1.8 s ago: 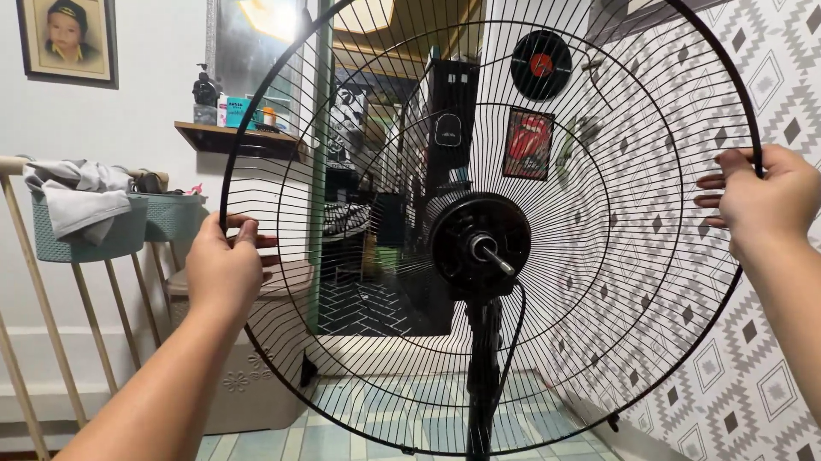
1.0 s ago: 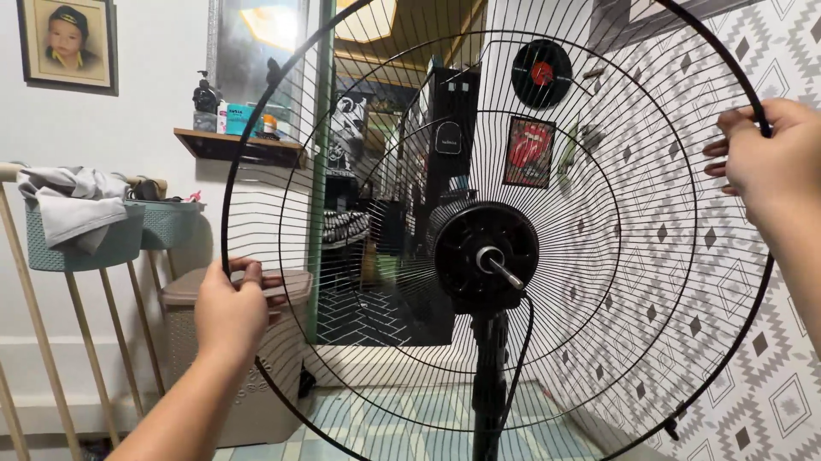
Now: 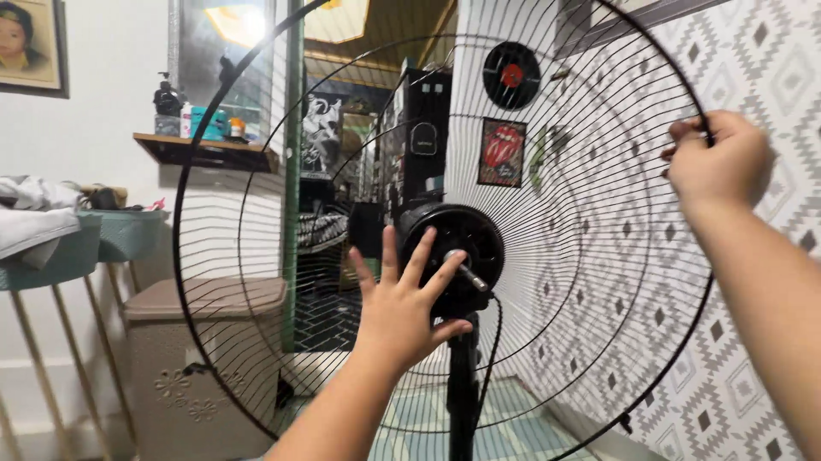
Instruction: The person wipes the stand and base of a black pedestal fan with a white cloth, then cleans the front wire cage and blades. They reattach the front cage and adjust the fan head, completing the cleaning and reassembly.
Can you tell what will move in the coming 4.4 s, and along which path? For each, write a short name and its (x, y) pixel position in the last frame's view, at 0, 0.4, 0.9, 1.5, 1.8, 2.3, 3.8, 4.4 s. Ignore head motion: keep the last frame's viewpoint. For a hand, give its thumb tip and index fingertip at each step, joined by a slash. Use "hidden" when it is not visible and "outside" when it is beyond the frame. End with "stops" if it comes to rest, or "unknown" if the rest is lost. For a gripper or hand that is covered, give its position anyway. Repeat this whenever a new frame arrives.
left hand: (469, 329)/(460, 254) (464, 294)/(459, 250) (454, 284)/(454, 244) (456, 286)/(463, 247) (462, 285)/(471, 247) (461, 286)/(469, 247) (466, 304)/(405, 236) (468, 324)/(411, 242)
right hand: (691, 135)/(676, 135) (670, 151)/(669, 160) (463, 329)/(456, 276) (459, 300)/(459, 293) (468, 301)/(463, 295) (471, 298)/(461, 288) (456, 291)/(479, 240) (451, 311)/(495, 249)

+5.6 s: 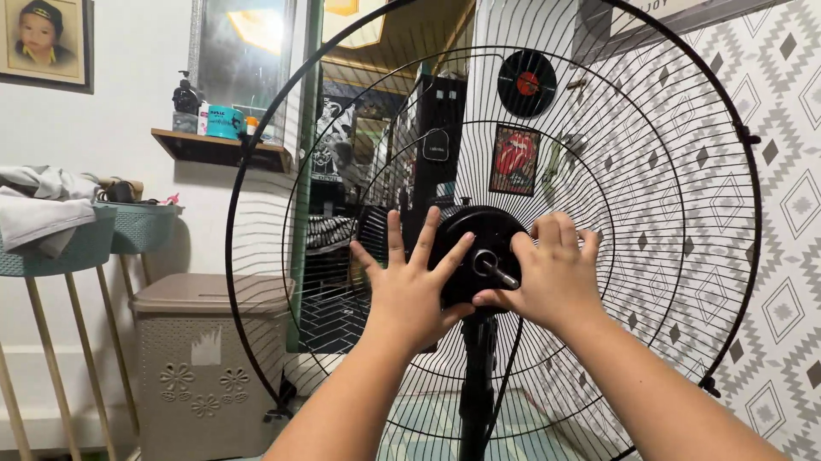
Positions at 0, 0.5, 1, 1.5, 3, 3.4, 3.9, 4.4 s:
black wire rear fan cage: (482, 260) (482, 256) (478, 255) (481, 257) (483, 255) (484, 252) (492, 261) (495, 275)
left hand: (471, 315)/(474, 236) (474, 305)/(480, 223) (461, 308)/(469, 229) (461, 307)/(472, 232) (463, 307)/(469, 222) (490, 315)/(472, 216) (491, 323)/(482, 226) (489, 331)/(481, 242)
right hand: (477, 305)/(525, 255) (473, 298)/(517, 248) (493, 283)/(510, 246) (475, 318)/(519, 258) (485, 276)/(506, 222) (481, 268)/(483, 258) (493, 276)/(489, 268) (492, 295)/(489, 287)

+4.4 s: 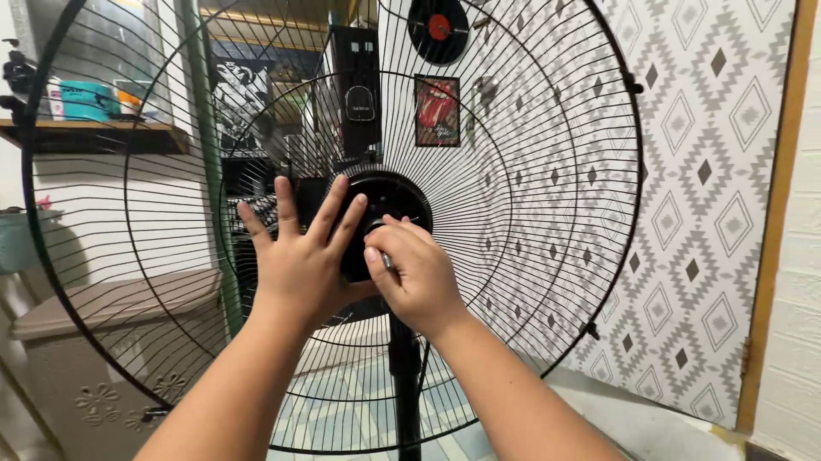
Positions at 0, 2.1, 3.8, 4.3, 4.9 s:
right hand: (366, 251)/(368, 244) (423, 324)/(423, 267) (388, 247)/(403, 234) (382, 264)/(382, 249) (366, 288)/(363, 271)

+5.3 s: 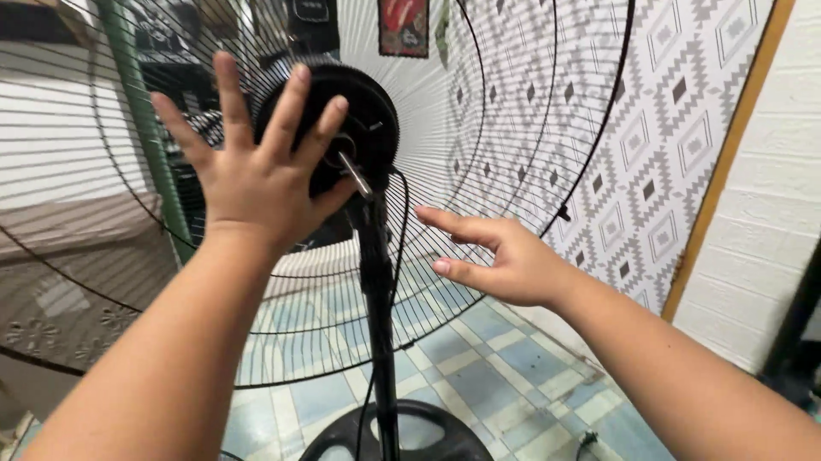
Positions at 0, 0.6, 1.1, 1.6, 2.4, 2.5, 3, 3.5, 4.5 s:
black wire rear fan cage: (331, 143) (326, 127) (327, 130) (324, 135) (324, 147) (324, 144) (326, 154) (331, 141) (331, 139)
left hand: (353, 188)/(339, 111) (337, 175)/(317, 98) (348, 183)/(334, 95) (335, 202)/(332, 93) (330, 223)/(326, 100) (329, 221)/(325, 99) (333, 223)/(332, 104) (340, 219)/(335, 97) (319, 232)/(329, 104)
right hand: (437, 268)/(419, 213) (458, 301)/(439, 251) (395, 245)/(382, 174) (391, 239)/(371, 169) (397, 195)/(381, 78) (409, 194)/(383, 61) (509, 214)/(514, 92) (494, 307)/(483, 210) (408, 231)/(379, 137)

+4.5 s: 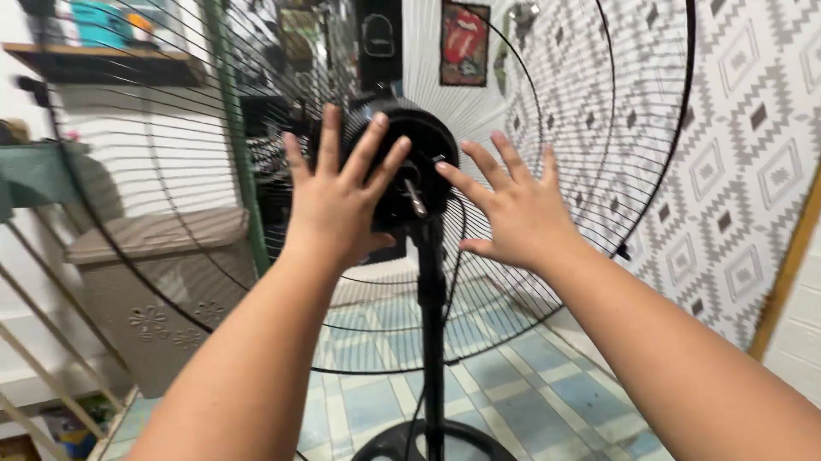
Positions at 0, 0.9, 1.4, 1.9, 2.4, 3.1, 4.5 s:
black wire rear fan cage: (403, 170) (412, 168) (406, 175) (408, 195) (411, 205) (418, 205) (407, 383)
left hand: (387, 246)/(404, 143) (238, 220)/(233, 156) (263, 271)/(266, 204) (291, 325)/(293, 244) (316, 326)/(304, 253) (339, 291)/(362, 226) outside/(320, 434)
right hand: (462, 250)/(442, 169) (439, 223)/(452, 156) (449, 246)/(445, 174) (467, 289)/(457, 202) (472, 287)/(461, 214) (459, 281)/(452, 210) (463, 415)/(463, 387)

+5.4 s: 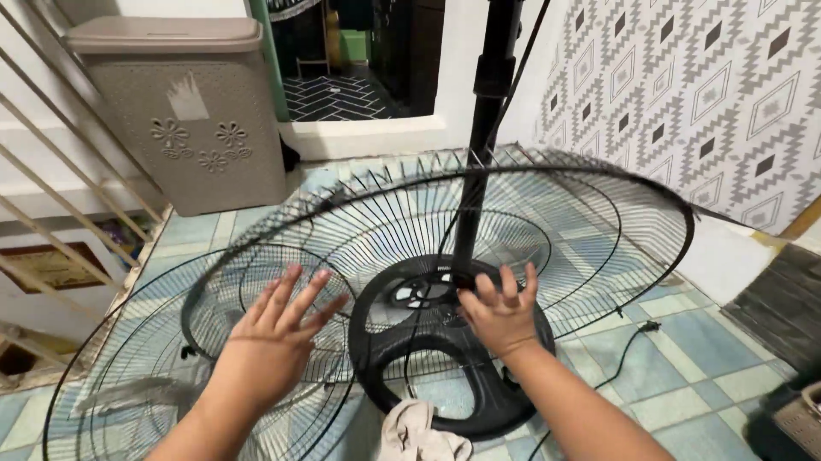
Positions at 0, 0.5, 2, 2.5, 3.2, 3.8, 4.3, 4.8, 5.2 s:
black wire rear fan cage: (428, 286) (437, 281) (423, 285) (444, 289) (445, 280) stops
left hand: (308, 337)/(349, 288) (311, 277)/(359, 249) (228, 220)/(230, 207) (355, 268)/(375, 212) (353, 292)/(345, 256) (332, 307)/(325, 268) (338, 305)/(332, 271) stops
right hand: (458, 308)/(465, 296) (466, 304)/(470, 289) (524, 397)/(507, 365) (515, 402)/(498, 376) (528, 390)/(512, 378) (520, 388)/(513, 379) stops

